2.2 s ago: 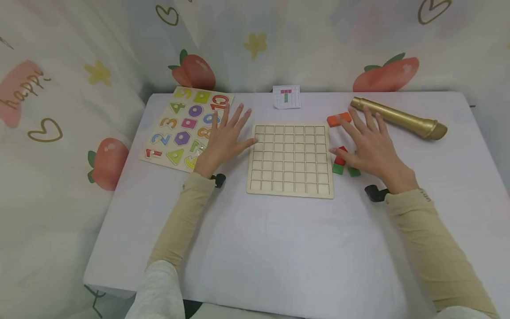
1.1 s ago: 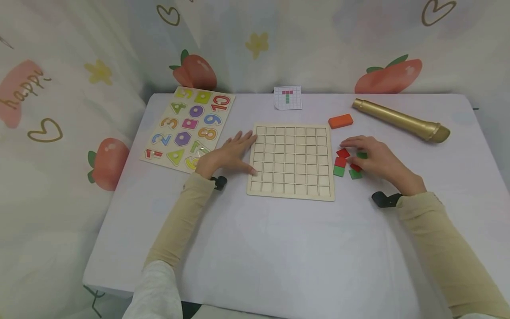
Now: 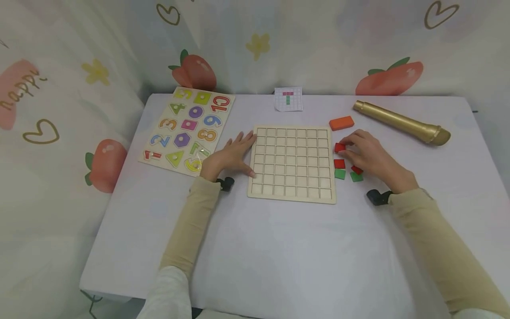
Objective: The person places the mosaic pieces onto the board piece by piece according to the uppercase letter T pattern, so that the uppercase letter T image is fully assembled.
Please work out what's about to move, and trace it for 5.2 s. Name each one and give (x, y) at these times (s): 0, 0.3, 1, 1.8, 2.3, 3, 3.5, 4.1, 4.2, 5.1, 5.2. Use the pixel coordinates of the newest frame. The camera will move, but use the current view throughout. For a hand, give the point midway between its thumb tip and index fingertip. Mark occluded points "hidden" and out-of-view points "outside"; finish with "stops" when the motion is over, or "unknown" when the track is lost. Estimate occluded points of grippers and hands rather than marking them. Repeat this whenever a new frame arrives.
red square mosaic tile: (340, 147) (327, 144) (303, 140) (284, 140) stops
right hand: (349, 150) (336, 147) (312, 142) (293, 141) (290, 141) (300, 142) (319, 149) (341, 158) (344, 161) (349, 164) (349, 164)

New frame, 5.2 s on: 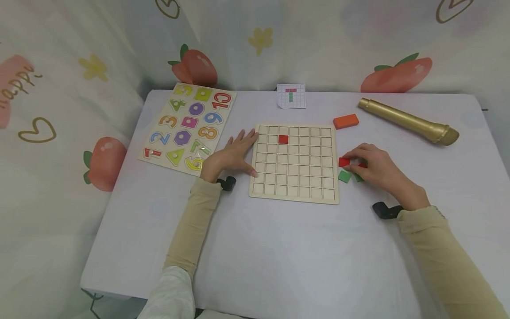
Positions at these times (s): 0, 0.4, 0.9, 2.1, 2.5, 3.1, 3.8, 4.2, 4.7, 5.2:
red square mosaic tile: (344, 162) (342, 158) (329, 152) (298, 139) (294, 139) stops
right hand: (354, 164) (351, 160) (337, 153) (307, 139) (303, 139) (304, 140) (323, 146) (342, 152) (363, 162) (373, 168)

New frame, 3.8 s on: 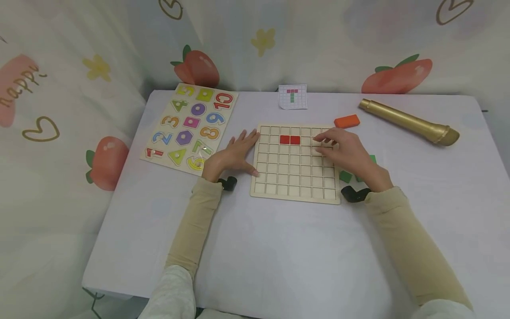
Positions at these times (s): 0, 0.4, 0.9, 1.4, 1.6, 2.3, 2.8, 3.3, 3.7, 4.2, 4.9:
red square mosaic tile: hidden hidden (362, 169) (363, 169) (362, 168) (359, 164) (348, 157) (327, 147) (315, 142) (308, 140) (306, 141)
right hand: (325, 146) (343, 152) (364, 162) (374, 168) (372, 168) (369, 166) (358, 158) (337, 148) (325, 143) (317, 141) (320, 141)

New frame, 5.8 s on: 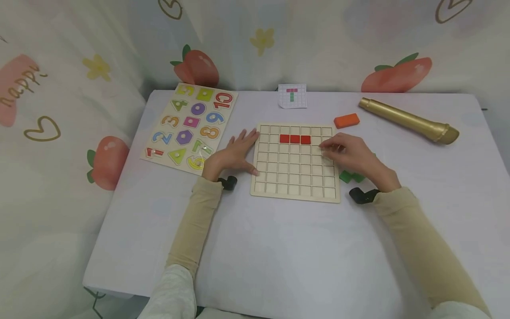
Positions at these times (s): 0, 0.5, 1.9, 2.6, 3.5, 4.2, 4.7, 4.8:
green square mosaic tile: (346, 176) (346, 176) (346, 177) (348, 170) (325, 158) (305, 150) (298, 148) (297, 148)
right hand: (332, 151) (324, 149) (354, 178) (356, 172) (333, 159) (314, 152) (307, 148) (306, 148)

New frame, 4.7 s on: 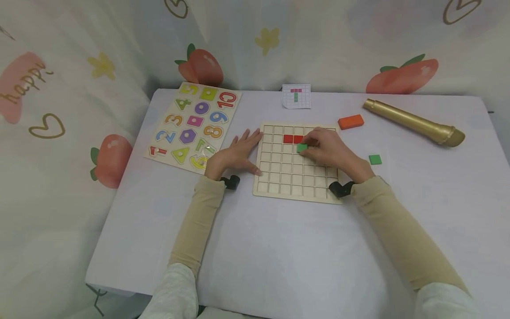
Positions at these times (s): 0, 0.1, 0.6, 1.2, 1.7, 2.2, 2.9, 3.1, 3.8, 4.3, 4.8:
green square mosaic tile: (375, 159) (375, 159) (375, 159) (375, 159) (375, 159) (375, 159) (374, 160) (373, 161) (356, 158) (337, 156) (319, 155)
right hand: (311, 149) (310, 149) (307, 150) (322, 154) (343, 161) (373, 163) (384, 163) (383, 163) (366, 160) (347, 157) (328, 157)

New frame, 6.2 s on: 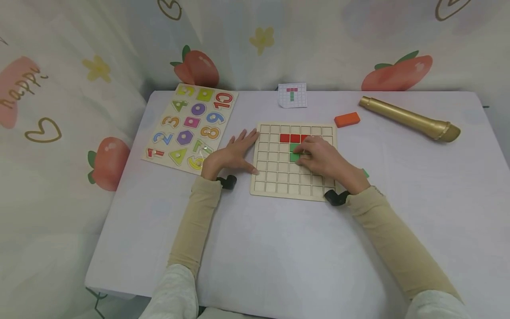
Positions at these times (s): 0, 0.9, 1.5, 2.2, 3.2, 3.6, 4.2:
green square mosaic tile: (365, 174) (365, 174) (365, 174) (363, 175) (346, 168) (330, 166) (311, 165)
right hand: (305, 158) (337, 163) (363, 169) (368, 175) (354, 170) (338, 167) (318, 166)

